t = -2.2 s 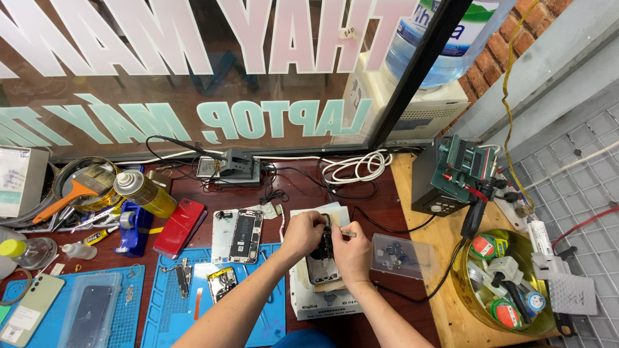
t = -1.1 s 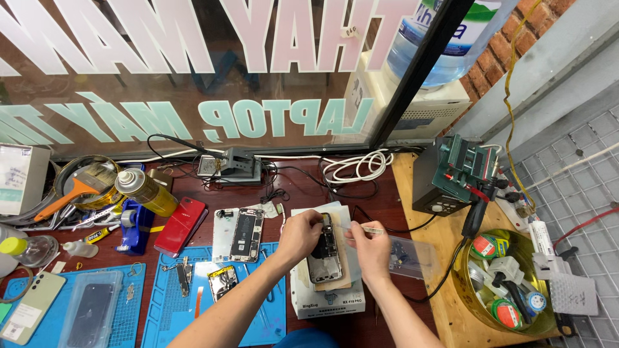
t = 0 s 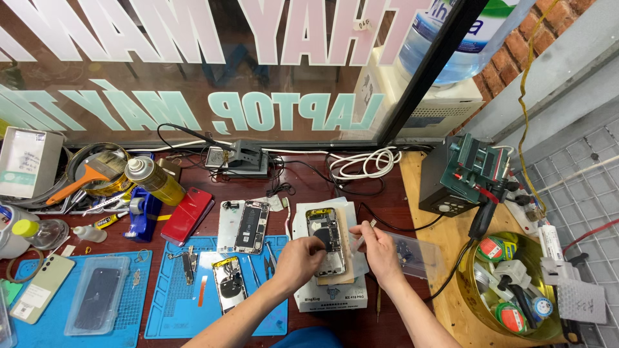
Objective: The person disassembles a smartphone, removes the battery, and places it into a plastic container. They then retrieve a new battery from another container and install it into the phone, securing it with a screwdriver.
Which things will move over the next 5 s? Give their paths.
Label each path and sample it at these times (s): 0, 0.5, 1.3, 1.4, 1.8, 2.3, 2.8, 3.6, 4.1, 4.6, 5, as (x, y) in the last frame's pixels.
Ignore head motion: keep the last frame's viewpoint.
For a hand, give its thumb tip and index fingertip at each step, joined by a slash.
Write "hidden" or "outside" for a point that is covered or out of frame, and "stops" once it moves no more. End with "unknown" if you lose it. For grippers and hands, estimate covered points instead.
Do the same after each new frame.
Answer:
flat metal pry tool: (364, 236) (362, 251) (357, 237) (346, 228) (262, 261) (303, 255) hidden hidden hidden (303, 256) (303, 256)
brass precision screwdriver: (378, 303) (378, 303) (378, 303) (378, 303) (377, 306) (386, 260) (350, 234) (336, 242) (337, 245) (345, 234) (345, 236)
gray precision screwdriver: (267, 268) (267, 268) hidden hidden hidden hidden hidden hidden hidden (271, 255) (271, 242)
left hand: (323, 251)/(323, 246) (330, 257)/(330, 250) (340, 248)/(341, 237) (331, 241)/(334, 235) (264, 252)/(263, 252) (307, 256)/(303, 256) (316, 246)/(316, 241) (332, 251)/(336, 239) (330, 251)/(334, 239) (282, 255)/(271, 259) (277, 249)/(270, 250)
right hand: (365, 223)/(351, 230) (358, 247)/(352, 249) (353, 235)/(347, 235) (359, 236)/(358, 235) (374, 294)/(381, 294) (387, 261)/(392, 264) (354, 235)/(358, 215) (341, 234)/(351, 232) (337, 243)/(340, 230) (344, 235)/(340, 229) (351, 227)/(348, 215)

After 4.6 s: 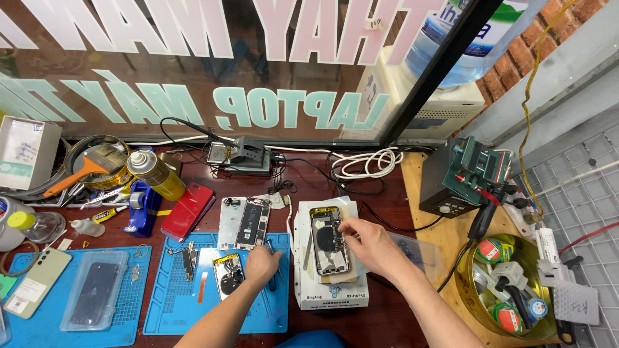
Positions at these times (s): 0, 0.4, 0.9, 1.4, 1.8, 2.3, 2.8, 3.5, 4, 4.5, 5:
brass precision screwdriver: (349, 235) (349, 237) (345, 225) (341, 213) (308, 228) (321, 230) (319, 230) (321, 228) (323, 225) (326, 230) (322, 230)
gray precision screwdriver: (271, 253) (272, 241) (343, 231) (350, 226) (362, 229) (354, 237) (355, 237) (336, 239) (335, 237) (341, 239) (345, 240)
left hand: (281, 253)/(271, 257) (276, 248)/(269, 248) (341, 233)/(340, 238) (338, 231)/(343, 228) (317, 238)/(319, 230) (326, 243)/(334, 237) (324, 241)/(333, 235) (323, 240)/(332, 235) (329, 240)/(337, 234) stops
right hand: (347, 235)/(343, 229) (353, 227)/(351, 215) (345, 209)/(340, 192) (351, 212)/(348, 208) (359, 228)/(369, 203) (352, 236)/(356, 215) (353, 235)/(358, 215) (340, 241)/(337, 227) (339, 235)/(339, 224) (343, 236)/(340, 225) (348, 237)/(339, 227)

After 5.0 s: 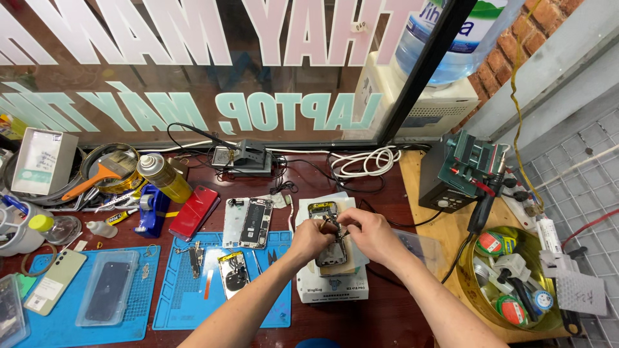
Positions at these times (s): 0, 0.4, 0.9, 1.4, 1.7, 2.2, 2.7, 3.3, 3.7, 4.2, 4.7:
brass precision screwdriver: (324, 224) (319, 229) (342, 244) (348, 246) (349, 244) (327, 237) (325, 236) (319, 230) (329, 229) (311, 220) (291, 239)
gray precision screwdriver: (345, 232) (351, 223) (368, 227) (373, 226) (373, 227) (371, 227) (341, 238) (339, 232) (354, 212) (327, 216) (296, 236)
left hand: (332, 237)/(336, 231) (332, 241)/(332, 234) (338, 244)/(340, 241) (334, 245)/(336, 238) (335, 244)/(336, 238) (323, 243)/(319, 242) (330, 246)/(326, 240) (330, 243)/(324, 235) (334, 224)/(341, 227) (320, 227)/(323, 216) (309, 250)/(297, 249)
right hand: (348, 229)/(339, 220) (351, 221)/(344, 211) (372, 221)/(369, 212) (377, 219)/(373, 212) (378, 220)/(373, 213) (377, 211)/(375, 200) (339, 245)/(339, 230) (342, 237)/(342, 228) (354, 205)/(348, 203) (350, 195)/(340, 188) (358, 200)/(346, 205)

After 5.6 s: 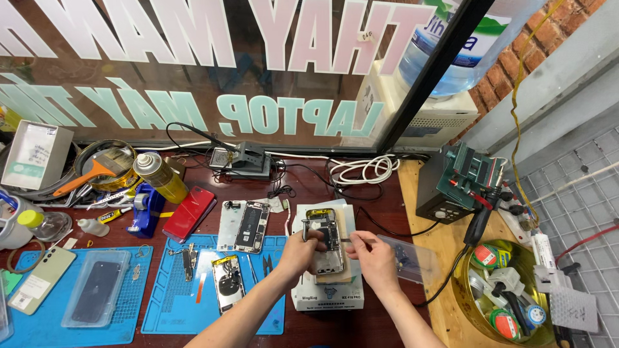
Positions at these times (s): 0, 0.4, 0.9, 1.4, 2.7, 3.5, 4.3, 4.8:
flat metal pry tool: (356, 241) (355, 244) (356, 240) (360, 241) (334, 226) hidden (351, 229) (352, 228)
left hand: (315, 240)/(323, 237) (320, 245)/(327, 233) (320, 239)/(326, 232) (318, 242)/(321, 235) (325, 247)/(324, 240) stops
right hand: (354, 238)/(351, 238) (350, 240)/(351, 234) (350, 235)/(348, 233) (356, 235)/(353, 234) (330, 231)/(332, 222) (329, 222)/(333, 219) (352, 228)/(347, 223) (351, 229)/(346, 225)

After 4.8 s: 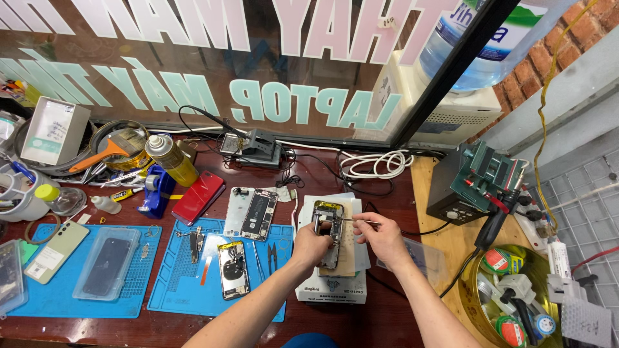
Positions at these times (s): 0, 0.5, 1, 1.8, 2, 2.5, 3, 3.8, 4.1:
flat metal pry tool: (359, 221) (351, 226) (356, 227) (355, 226) (356, 226) (356, 226) (349, 229) (341, 225) (343, 224)
left hand: (329, 240)/(331, 227) (329, 239)/(332, 227) (331, 240)/(330, 226) (329, 237)/(329, 227) (329, 237)/(330, 226) (318, 227)/(323, 222) (316, 229)/(319, 224) (326, 231)/(327, 224) (326, 231)/(326, 224)
right hand: (358, 222)/(353, 218) (354, 232)/(349, 222) (354, 229)/(348, 220) (355, 229)/(349, 220) (355, 229)/(349, 221) (356, 230)/(350, 222) (353, 233)/(348, 225) (349, 227)/(344, 223) (352, 224)/(345, 220)

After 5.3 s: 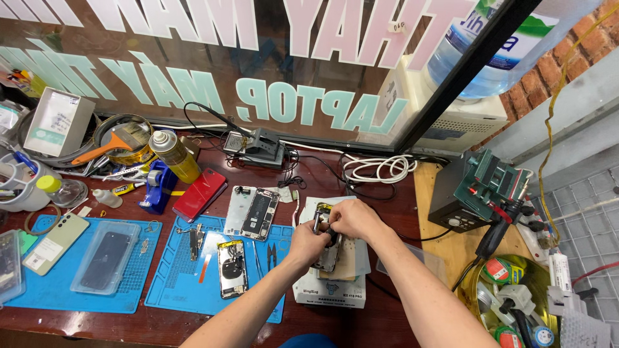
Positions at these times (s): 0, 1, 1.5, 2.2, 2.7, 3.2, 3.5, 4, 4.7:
brass precision screwdriver: (316, 225) (316, 226) (316, 225) (293, 231) (300, 232) (293, 235) stops
gray precision screwdriver: (318, 221) (318, 222) (316, 221) (289, 230) (295, 228) (288, 231) stops
left hand: (328, 236)/(329, 231) (328, 239)/(330, 231) (328, 238)/(329, 233) (307, 241)/(303, 242) (319, 242)/(316, 240) (312, 239)/(315, 239) (309, 234)/(313, 239) (314, 241)/(313, 239) (317, 242)/(316, 239)
right hand: (336, 226)/(333, 223) (337, 225)/(335, 225) (336, 221)/(334, 220) (344, 235)/(346, 235) (339, 222)/(333, 226) (342, 244)/(341, 233) (344, 246)/(342, 239) (345, 247)/(344, 230) (345, 248)/(343, 243)

